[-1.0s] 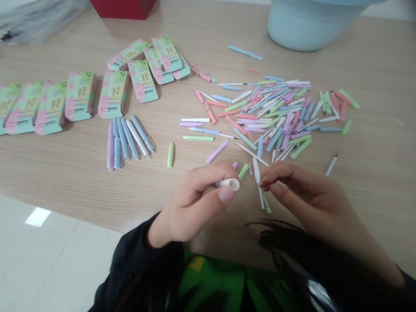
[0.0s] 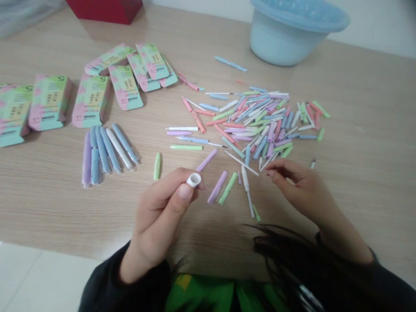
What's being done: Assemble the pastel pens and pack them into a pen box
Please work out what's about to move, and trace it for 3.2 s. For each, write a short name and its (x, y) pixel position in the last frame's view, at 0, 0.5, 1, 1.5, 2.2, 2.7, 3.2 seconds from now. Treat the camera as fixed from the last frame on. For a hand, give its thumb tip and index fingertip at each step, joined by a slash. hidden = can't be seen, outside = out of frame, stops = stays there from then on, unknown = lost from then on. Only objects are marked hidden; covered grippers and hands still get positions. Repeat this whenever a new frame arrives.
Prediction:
white pen barrel: (194, 182) (203, 179) (224, 193) (227, 197) (230, 202) (221, 209) (210, 189)
white ink refill: (242, 163) (240, 155) (310, 159) (258, 187) (275, 209) (254, 206) (221, 179)
left hand: (191, 185)/(203, 200) (204, 179)/(213, 195) (233, 194)/(237, 210) (236, 197)/(234, 217) (237, 209)/(246, 206) (237, 215)/(240, 216) (215, 190)/(204, 218)
right hand: (267, 173)/(263, 172) (253, 163)/(252, 171) (269, 173)/(254, 177) (248, 191)/(234, 174) (254, 192)/(249, 212) (245, 203)/(237, 223) (313, 202)/(311, 188)

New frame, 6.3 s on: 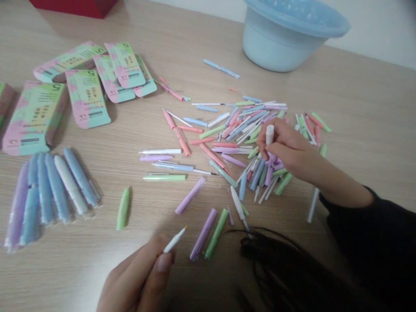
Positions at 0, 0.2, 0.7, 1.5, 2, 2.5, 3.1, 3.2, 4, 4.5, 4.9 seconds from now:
white pen barrel: hidden hidden hidden (167, 244) (170, 245) (164, 248) outside outside (227, 298) (230, 299) (223, 295)
white ink refill: hidden hidden hidden (178, 228) (183, 229) (168, 221) (208, 263) (254, 286) (254, 278) (255, 281) (242, 282)
white tapered pen grip section: (270, 138) (266, 136) (262, 153) (264, 150) (268, 157) (275, 167) (367, 302) hidden hidden hidden outside
right hand: (263, 147)/(263, 144) (259, 143)/(260, 139) (252, 153)/(247, 155) (253, 151)/(246, 152) (244, 154)/(244, 156) (246, 177)/(247, 178) (278, 260)/(251, 242) (322, 264)/(302, 253) (309, 296)/(294, 293) (309, 305)/(294, 297) (252, 296)/(245, 290)

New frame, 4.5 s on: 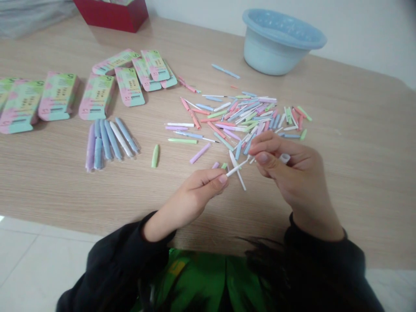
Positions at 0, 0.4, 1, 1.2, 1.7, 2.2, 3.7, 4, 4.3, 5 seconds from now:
white pen barrel: (222, 179) (218, 179) (216, 177) (217, 177) (217, 179) (218, 179) (216, 179) (218, 180) (217, 186) (220, 184)
white ink refill: (235, 169) (228, 172) (228, 169) (229, 170) (230, 171) (230, 173) (230, 172) (231, 174) (229, 183) hidden
white tapered pen grip section: (284, 159) (261, 165) (266, 157) (276, 155) (268, 161) (264, 164) (272, 162) (269, 164) (253, 175) (248, 168)
left hand: (229, 176)/(215, 196) (225, 176)/(213, 195) (223, 176)/(208, 194) (224, 176)/(209, 195) (225, 179)/(214, 197) (226, 179)/(213, 196) (226, 177)/(218, 198) (225, 179)/(217, 201) (227, 186)/(219, 204) (226, 190)/(239, 188)
right hand: (254, 154)/(249, 154) (232, 166)/(229, 167) (256, 163)/(245, 150) (256, 159)/(250, 149) (238, 165)/(242, 168) (236, 170)/(237, 171) (263, 163)/(262, 160) (255, 166)/(258, 165) (240, 184)/(242, 180) (234, 178)/(235, 175)

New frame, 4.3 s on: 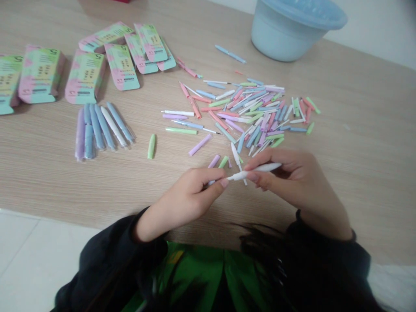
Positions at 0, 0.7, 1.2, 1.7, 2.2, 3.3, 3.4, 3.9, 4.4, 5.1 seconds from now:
white pen barrel: (217, 181) (220, 179) (221, 185) (228, 181) (226, 179) (226, 168) (227, 169) (234, 157) (221, 157) (223, 158)
white tapered pen grip section: (257, 171) (253, 163) (255, 167) (259, 170) (251, 170) (262, 158) (263, 158) (275, 152) (261, 153) (260, 153)
left hand: (228, 181)/(219, 200) (227, 185)/(240, 183) (229, 185)/(241, 197) (238, 180)/(234, 201) (235, 180)/(240, 192) (236, 175)/(231, 181) (238, 175)/(225, 190) (245, 162)/(236, 172) (231, 159)/(232, 164) (226, 164)/(235, 162)
right hand: (242, 180)/(245, 176) (237, 173)/(238, 170) (237, 177)/(239, 177) (238, 179)/(237, 179) (255, 166)/(256, 167) (256, 160)/(253, 156) (257, 159)/(254, 155) (268, 155)/(267, 148) (256, 157)/(254, 149) (257, 156)/(254, 149)

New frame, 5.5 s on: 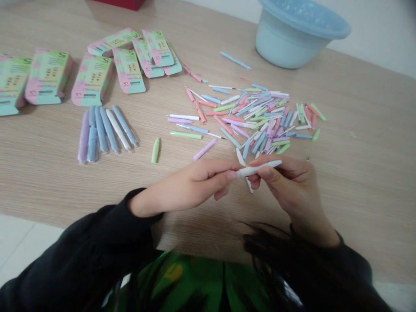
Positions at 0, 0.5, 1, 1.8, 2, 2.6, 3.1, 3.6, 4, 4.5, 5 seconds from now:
white pen barrel: (234, 175) (230, 172) (225, 171) (224, 172) (225, 163) (229, 167) (232, 159) (231, 162) (228, 173) (225, 163) (224, 160)
white tapered pen grip section: (263, 167) (257, 166) (249, 166) (255, 165) (260, 159) (263, 161) (262, 157) (260, 161) (263, 166) (267, 160) (264, 160)
left hand: (240, 172)/(240, 192) (240, 175)/(240, 185) (238, 175)/(247, 179) (232, 179)/(220, 195) (231, 167)/(227, 173) (233, 160)/(226, 185) (230, 164)/(243, 158) (231, 168)/(241, 166) (228, 174)/(229, 192) (234, 172)/(232, 176) (232, 164)/(236, 166)
right hand: (257, 170)/(253, 165) (267, 163)/(266, 165) (250, 166)/(251, 166) (250, 166)/(251, 160) (257, 159)/(258, 156) (258, 163)/(260, 158) (259, 155)/(261, 156) (258, 161)/(259, 159) (259, 168)/(263, 163) (265, 160)/(269, 157) (263, 161)/(265, 156)

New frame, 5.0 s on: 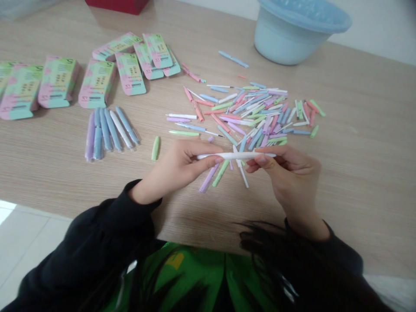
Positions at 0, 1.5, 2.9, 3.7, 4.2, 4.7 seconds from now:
white pen barrel: (216, 156) (226, 174) (217, 168) (216, 173) stops
white tapered pen grip section: (254, 155) (256, 166) (244, 163) (242, 168) (243, 171) (244, 171)
left hand: (224, 159)/(228, 162) (228, 177)/(220, 191) (225, 170)/(213, 187) (232, 183)/(234, 184) (231, 180)/(221, 191) (231, 179)/(238, 187)
right hand: (253, 156)/(255, 151) (248, 170)/(248, 163) (254, 165)/(253, 161) (247, 169)/(248, 168) stops

